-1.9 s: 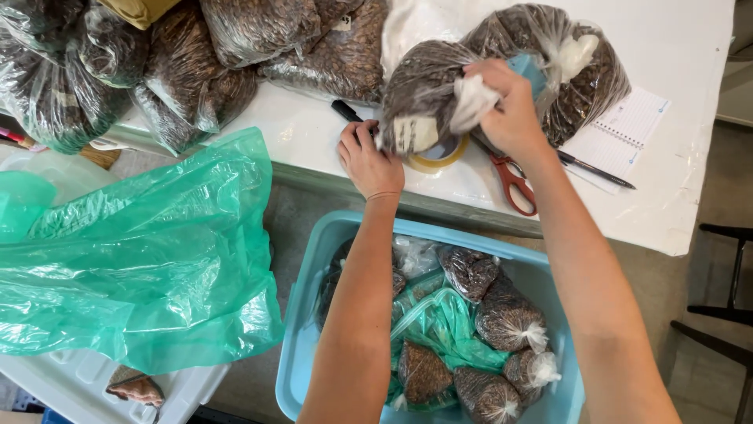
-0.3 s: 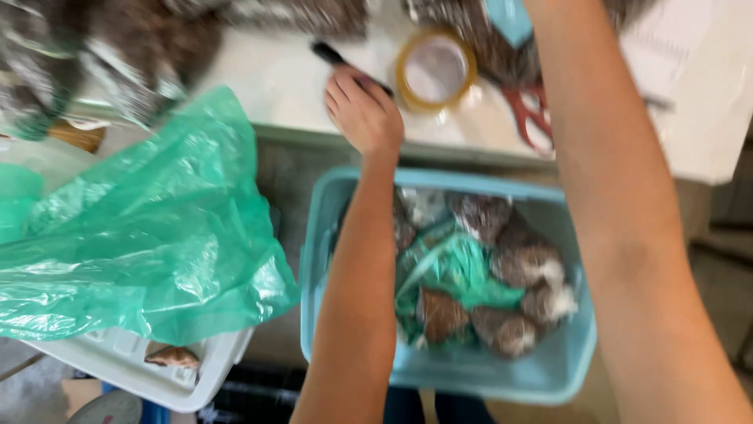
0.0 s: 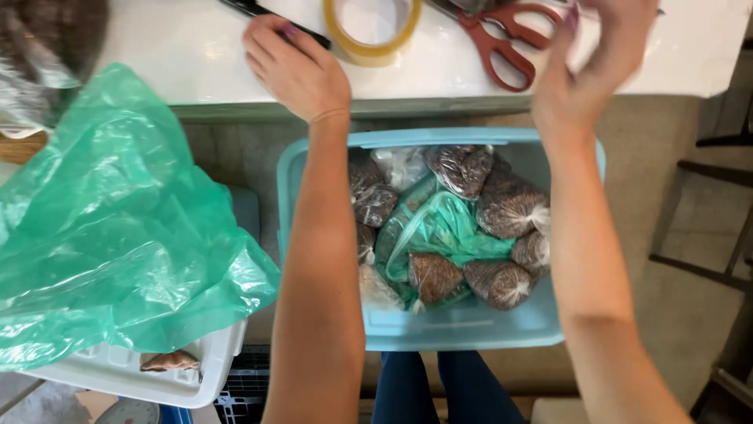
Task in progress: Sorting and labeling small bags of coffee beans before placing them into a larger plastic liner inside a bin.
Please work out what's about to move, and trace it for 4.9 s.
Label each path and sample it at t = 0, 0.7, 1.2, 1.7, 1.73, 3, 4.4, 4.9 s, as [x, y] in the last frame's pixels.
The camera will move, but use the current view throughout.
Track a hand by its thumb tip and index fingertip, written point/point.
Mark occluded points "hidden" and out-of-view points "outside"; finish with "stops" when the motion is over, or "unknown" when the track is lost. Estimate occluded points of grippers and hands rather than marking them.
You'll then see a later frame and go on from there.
small bag of dark coffee beans: [460, 168] [455, 169] [480, 196] [492, 244] [493, 245] [563, 415] outside hidden
plump knotted bag of brown coffee beans: [499, 283] [499, 283] [499, 283] [499, 283] [499, 283] [499, 283] [499, 283] [491, 264]
left hand: [285, 27]/[286, 26] [282, 43]/[284, 48] [253, 13]/[204, 13] [476, 219]/[470, 213] [473, 218]/[471, 215] [562, 367]/[558, 360] [525, 364]/[524, 363] [424, 276]/[422, 276]

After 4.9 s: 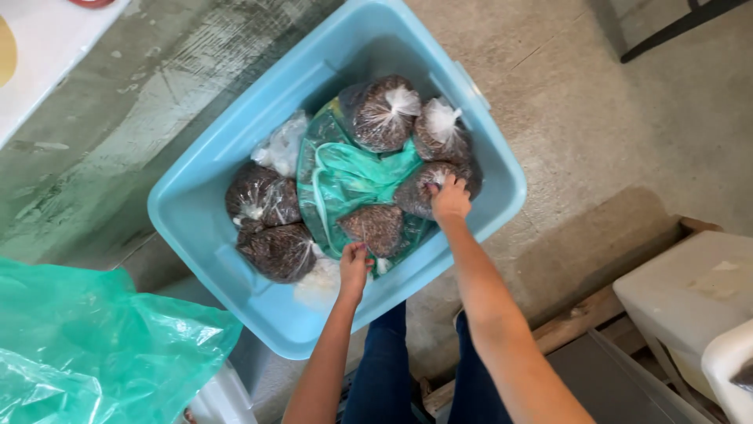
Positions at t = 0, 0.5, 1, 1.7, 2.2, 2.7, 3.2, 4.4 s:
plump knotted bag of brown coffee beans: [426, 190] [386, 213] [377, 208] [365, 200] [384, 213] [376, 203] [383, 203] [396, 207]
left hand: [363, 243]/[364, 244] [332, 209]/[377, 216] [376, 221]/[367, 203] [336, 214]/[353, 196] [354, 211]/[354, 195] [354, 192]/[356, 205] [358, 195]/[361, 213] [381, 221]/[370, 188]
right hand: [431, 185]/[451, 180] [421, 231]/[420, 218] [401, 192]/[405, 182] [392, 239]/[429, 196] [396, 203]/[401, 167] [390, 195]/[415, 176] [411, 187]/[419, 178] [363, 270]/[375, 236]

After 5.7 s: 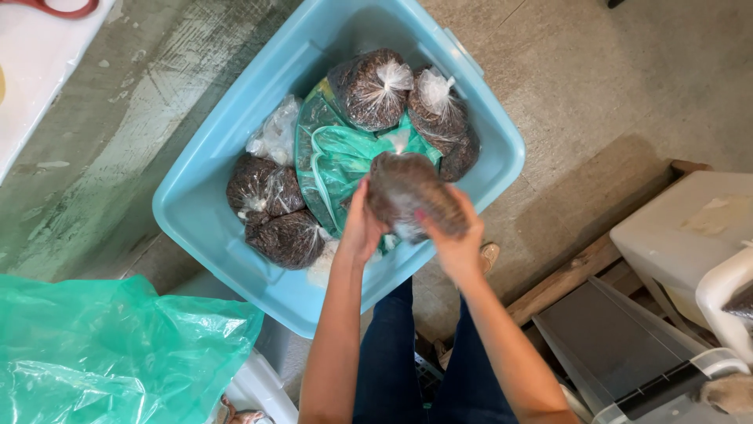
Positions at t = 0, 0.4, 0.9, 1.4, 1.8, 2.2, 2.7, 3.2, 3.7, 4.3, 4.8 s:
plump knotted bag of brown coffee beans: [412, 197] [408, 205] [407, 246] [469, 248] [578, 276] [746, 341] outside outside outside outside outside
left hand: [367, 182]/[376, 166] [366, 187]/[401, 185] [384, 202]/[399, 207] [463, 237]/[427, 213] [532, 258]/[525, 245] [668, 297]/[657, 286] outside outside outside [562, 265]/[567, 262] [382, 242]/[383, 229]
right hand: [415, 212]/[432, 186] [366, 290]/[364, 250] [407, 255]/[446, 199] [472, 227]/[476, 222] [575, 254]/[566, 259] [709, 323]/[679, 312] outside outside outside [587, 267]/[594, 260] [437, 186]/[437, 180]

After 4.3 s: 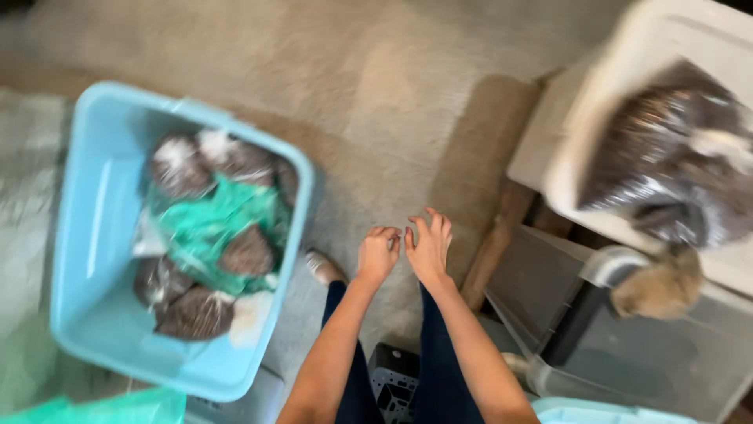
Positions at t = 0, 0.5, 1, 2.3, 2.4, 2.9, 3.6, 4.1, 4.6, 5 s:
small triangular bag of coffee beans: [247, 252] [247, 252] [243, 250] [183, 248] [184, 249] [193, 236] [361, 224] [479, 226] [580, 244] [604, 252]
left hand: [397, 238]/[400, 233] [243, 286]/[240, 274] [224, 295]/[243, 291] [147, 245]/[176, 243] [147, 245]/[178, 242] [167, 240]/[195, 227] [337, 192]/[342, 207] [447, 187]/[448, 206] [548, 200]/[546, 219] [576, 207]/[575, 224]
right hand: [408, 231]/[411, 221] [268, 217]/[264, 212] [254, 255]/[255, 247] [177, 215]/[186, 221] [174, 213]/[185, 219] [172, 213]/[180, 191] [339, 188]/[338, 173] [494, 216]/[500, 217] [605, 241]/[605, 240] [634, 238]/[628, 246]

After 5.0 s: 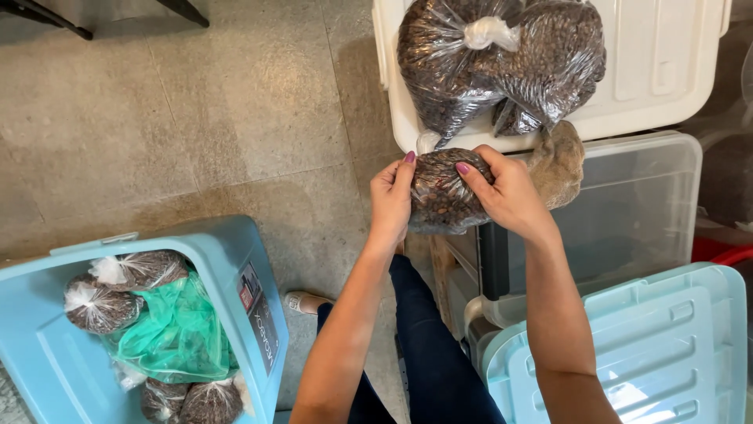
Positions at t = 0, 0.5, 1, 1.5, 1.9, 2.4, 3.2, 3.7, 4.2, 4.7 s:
small triangular bag of coffee beans: [448, 190] [466, 195] [463, 184] [541, 16] [527, 53] stops
bag of coffee beans with large white knot: [142, 269] [142, 269] [142, 269] [142, 269] [142, 269] [142, 269] [148, 278] [140, 322] [179, 307] [221, 299]
left hand: [414, 157]/[422, 173] [429, 161]/[439, 175] [417, 160]/[429, 170] [413, 182]/[412, 170] [355, 224]/[356, 209] [214, 318]/[209, 307] [147, 355]/[149, 349] [117, 334]/[123, 324] [189, 361]/[169, 358] [178, 310]/[198, 289]
right hand: [460, 164]/[464, 172] [478, 162]/[482, 175] [483, 162]/[482, 165] [560, 37]/[592, 34] [468, 117]/[498, 101] [195, 288]/[189, 283] [140, 258]/[139, 257] [123, 292]/[124, 292] [137, 273]/[136, 267] [219, 261]/[228, 246]

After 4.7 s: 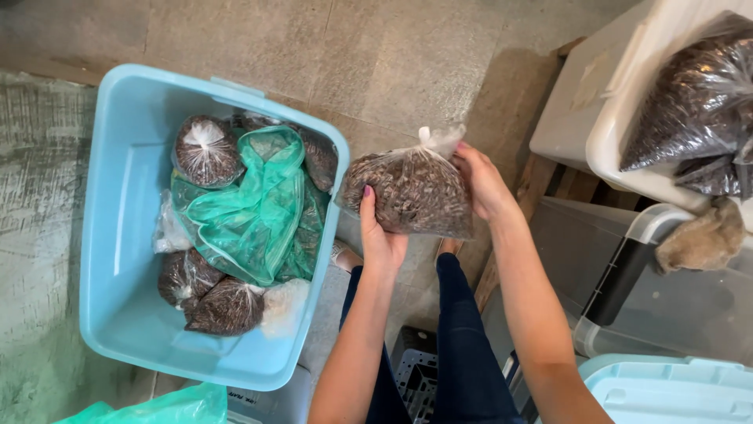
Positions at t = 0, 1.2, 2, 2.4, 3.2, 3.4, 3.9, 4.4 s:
bag of coffee beans with large white knot: [412, 192] [548, 190] [566, 189] [557, 187] [589, 233] [593, 266] [528, 296] [510, 305]
left hand: [370, 181]/[382, 174] [508, 170]/[520, 174] [507, 165]/[531, 168] [509, 162]/[527, 168] [499, 203]/[541, 194] [482, 237]/[541, 218] [409, 306]/[486, 257] [370, 316]/[455, 252]
right hand: [447, 154]/[440, 148] [579, 171]/[578, 162] [591, 164]/[590, 165] [582, 160]/[575, 160] [636, 192]/[631, 181] [647, 215]/[636, 204] [573, 218]/[553, 212] [568, 213]/[548, 201]

